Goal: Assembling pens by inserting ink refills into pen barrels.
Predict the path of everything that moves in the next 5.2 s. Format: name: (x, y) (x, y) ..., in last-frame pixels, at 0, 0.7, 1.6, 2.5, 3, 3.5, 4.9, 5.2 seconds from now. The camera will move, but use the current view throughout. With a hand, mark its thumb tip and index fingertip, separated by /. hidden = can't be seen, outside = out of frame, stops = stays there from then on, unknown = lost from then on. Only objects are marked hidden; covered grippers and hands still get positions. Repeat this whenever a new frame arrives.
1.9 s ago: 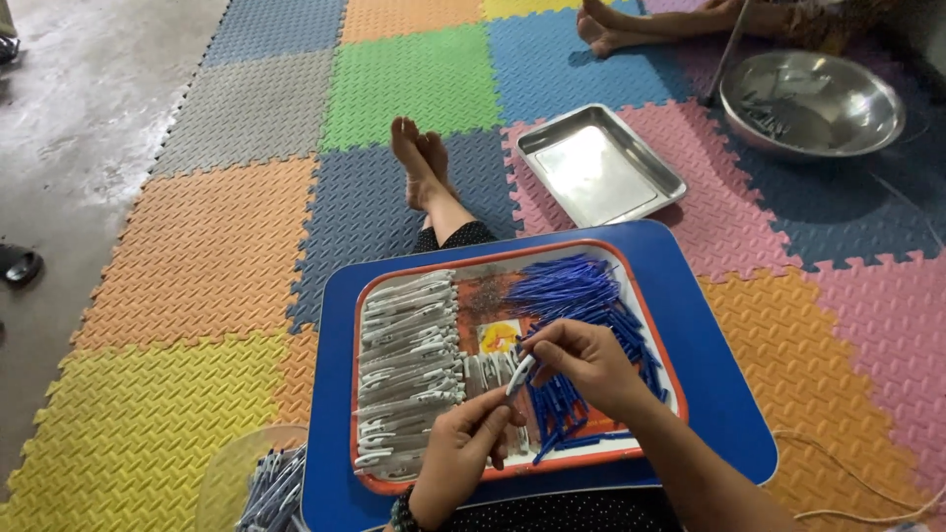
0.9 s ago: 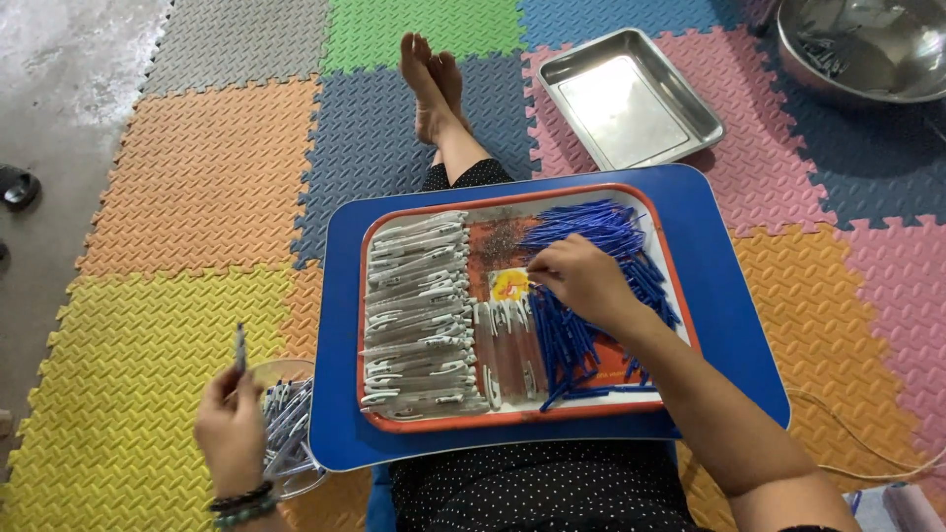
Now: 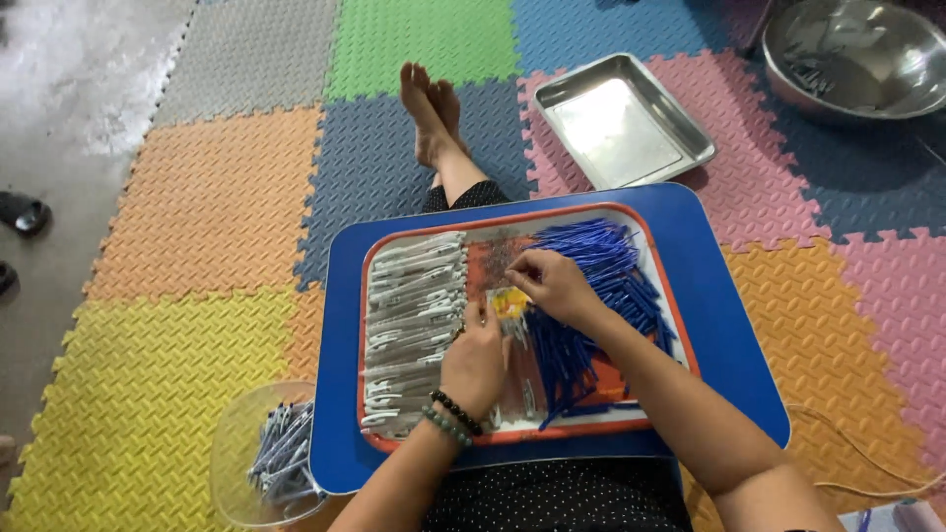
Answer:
clear pen barrel with white clip: hidden hidden (496, 331) (497, 354) (508, 366) (514, 369) (518, 376) (516, 379)
left hand: (505, 335)/(488, 307) (500, 340)/(488, 323) (503, 334)/(506, 308) (503, 363)/(502, 338) (517, 373)/(518, 348) (518, 377)/(520, 354) (522, 388)/(524, 363) (521, 386)/(522, 364)

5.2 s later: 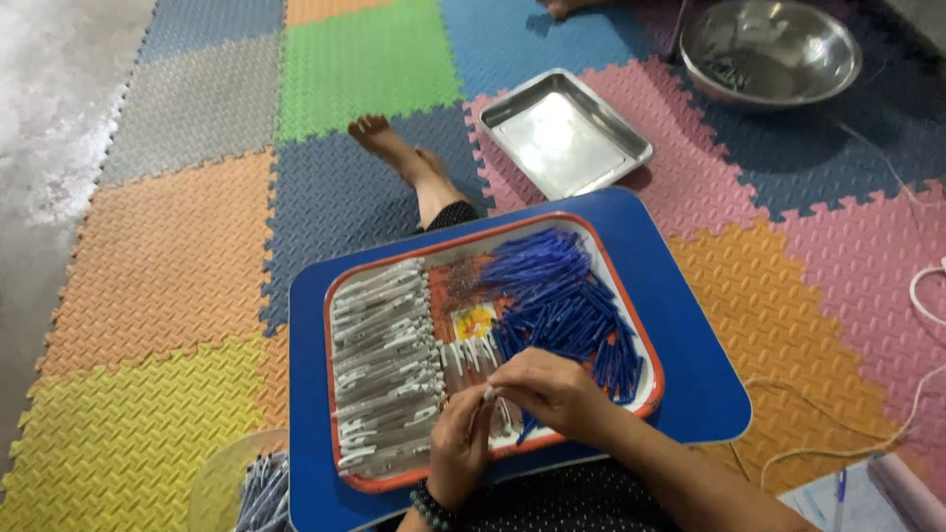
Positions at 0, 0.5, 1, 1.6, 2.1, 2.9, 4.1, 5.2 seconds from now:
clear pen barrel with white clip: (485, 402) (482, 406) (479, 395) (478, 361) (486, 369) (477, 386) (502, 391) (503, 369)
thin blue ink refill: hidden hidden hidden (528, 311) (516, 337) hidden hidden hidden
left hand: (491, 409)/(488, 386) (489, 411)/(486, 393) (485, 406)/(481, 386) (482, 386)/(473, 347) (483, 392)/(487, 359) (492, 403)/(484, 376) (504, 409)/(503, 379) (492, 403)/(499, 379)
right hand: (500, 395)/(493, 383) (566, 335)/(560, 328) (550, 281)/(551, 277) (554, 314)/(546, 303) (553, 323)/(536, 318) (572, 363)/(569, 352) (508, 382)/(488, 338) (521, 341)/(519, 346)

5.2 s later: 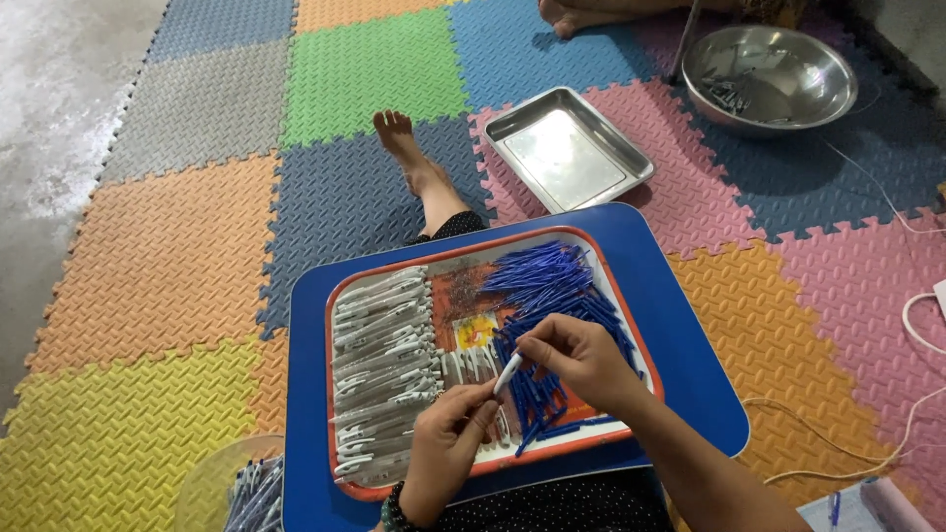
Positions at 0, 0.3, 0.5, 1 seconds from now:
left hand: (494, 411)/(501, 387) (489, 416)/(499, 399) (487, 420)/(495, 399) (348, 421)/(343, 392)
right hand: (525, 349)/(523, 354) (514, 352)/(505, 353) (512, 354)/(508, 360) (514, 307)/(509, 297)

